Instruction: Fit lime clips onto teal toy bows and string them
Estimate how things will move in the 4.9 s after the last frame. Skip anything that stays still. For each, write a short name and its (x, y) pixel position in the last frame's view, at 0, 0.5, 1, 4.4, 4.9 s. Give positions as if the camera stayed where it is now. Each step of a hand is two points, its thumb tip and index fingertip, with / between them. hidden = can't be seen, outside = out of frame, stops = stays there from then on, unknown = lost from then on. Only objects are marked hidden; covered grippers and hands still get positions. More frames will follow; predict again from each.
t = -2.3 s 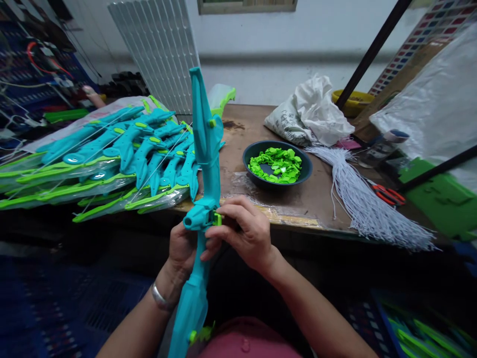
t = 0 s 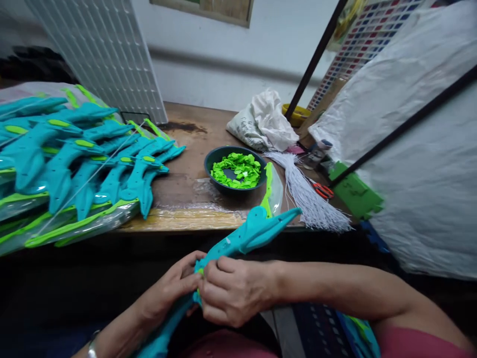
teal toy bow with lime limbs: (198, 278) (194, 280) (191, 282) (196, 317) (202, 307)
lime clip: (200, 272) (195, 281) (190, 288) (199, 326) (204, 316)
white string: hidden hidden (286, 199) (232, 272) (241, 255)
right hand: (201, 311)/(208, 299) (287, 236)/(281, 235) (280, 216)/(279, 219) (260, 220)/(255, 218) unknown

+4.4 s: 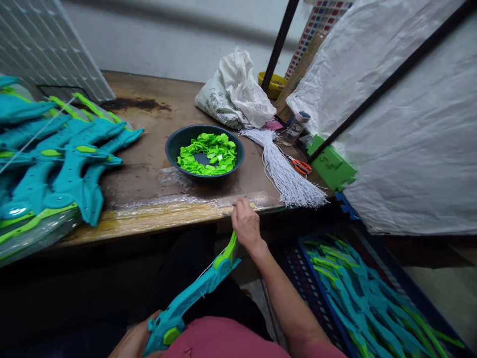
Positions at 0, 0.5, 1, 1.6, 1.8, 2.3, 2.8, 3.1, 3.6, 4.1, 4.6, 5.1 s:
teal toy bow with lime limbs: (168, 326) (170, 319) (172, 310) outside outside outside outside outside outside outside outside outside
lime clip: (171, 335) (172, 330) (172, 323) hidden hidden hidden hidden hidden hidden hidden hidden hidden
white string: (209, 267) (216, 249) (224, 229) hidden outside outside outside outside (86, 347) (113, 329) (121, 327) (123, 315)

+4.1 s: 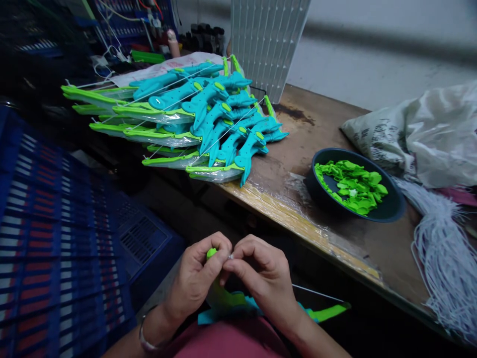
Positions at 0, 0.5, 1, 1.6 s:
teal toy bow with lime limbs: (252, 304) (255, 305) (254, 302) (263, 296)
left hand: (226, 249)/(226, 266) (228, 251)/(225, 267) (229, 243)/(228, 259) (232, 239)/(230, 255)
right hand: (227, 260)/(232, 269) (227, 262)/(233, 267) (240, 252)/(235, 254) (239, 240)/(242, 251)

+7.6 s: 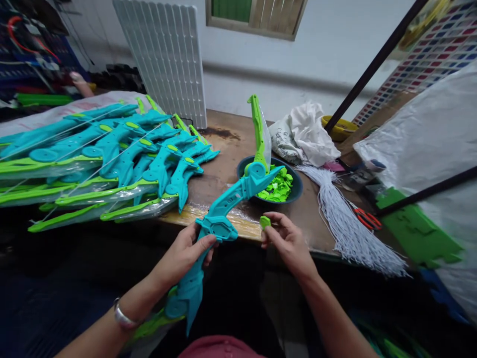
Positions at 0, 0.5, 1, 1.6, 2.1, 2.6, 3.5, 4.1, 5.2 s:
teal toy bow with lime limbs: (215, 228) (217, 239) (216, 242) (214, 253) (208, 240) (183, 215) (197, 221) (195, 244) (198, 260)
lime clip: (265, 222) (227, 244) (227, 246) (220, 257) (206, 246) hidden hidden hidden hidden
lime clip: hidden hidden hidden hidden hidden hidden (205, 231) (203, 256) (201, 273)
left hand: (218, 233)/(214, 240) (224, 249)/(220, 250) (225, 251)/(218, 255) (220, 258)/(213, 273) (206, 246)/(204, 243) (177, 203)/(201, 201) (209, 239)/(211, 246) (212, 269)/(218, 268) (208, 273)/(204, 289)
right hand: (266, 224)/(262, 217) (234, 251)/(231, 250) (235, 250)/(233, 238) (222, 258)/(226, 253) (225, 243)/(230, 242) (258, 184)/(261, 180) (213, 233)/(215, 222) (216, 258)/(209, 252) (206, 296)/(214, 242)

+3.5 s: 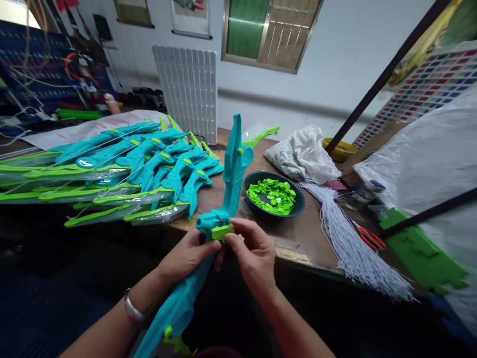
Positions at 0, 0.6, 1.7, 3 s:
teal toy bow with lime limbs: (214, 224) (214, 241) (215, 255) (230, 263)
lime clip: (221, 232) (220, 251) (217, 267) (232, 268)
left hand: (225, 238)/(223, 247) (229, 261)/(231, 264) (222, 268)/(217, 284) (222, 248)/(235, 289)
right hand: (228, 233)/(230, 225) (231, 255)/(227, 247) (224, 281)/(229, 241) (313, 230)/(317, 229)

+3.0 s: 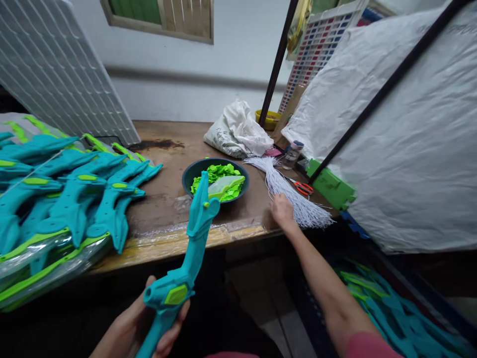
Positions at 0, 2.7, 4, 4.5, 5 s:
teal toy bow with lime limbs: (171, 290) hidden outside outside (169, 355)
lime clip: (176, 294) hidden outside outside outside
white string: (270, 194) (252, 260) (204, 311) (203, 292) (202, 269)
right hand: (261, 202)/(264, 199) (261, 235)/(256, 231) (246, 240)/(243, 240) unknown

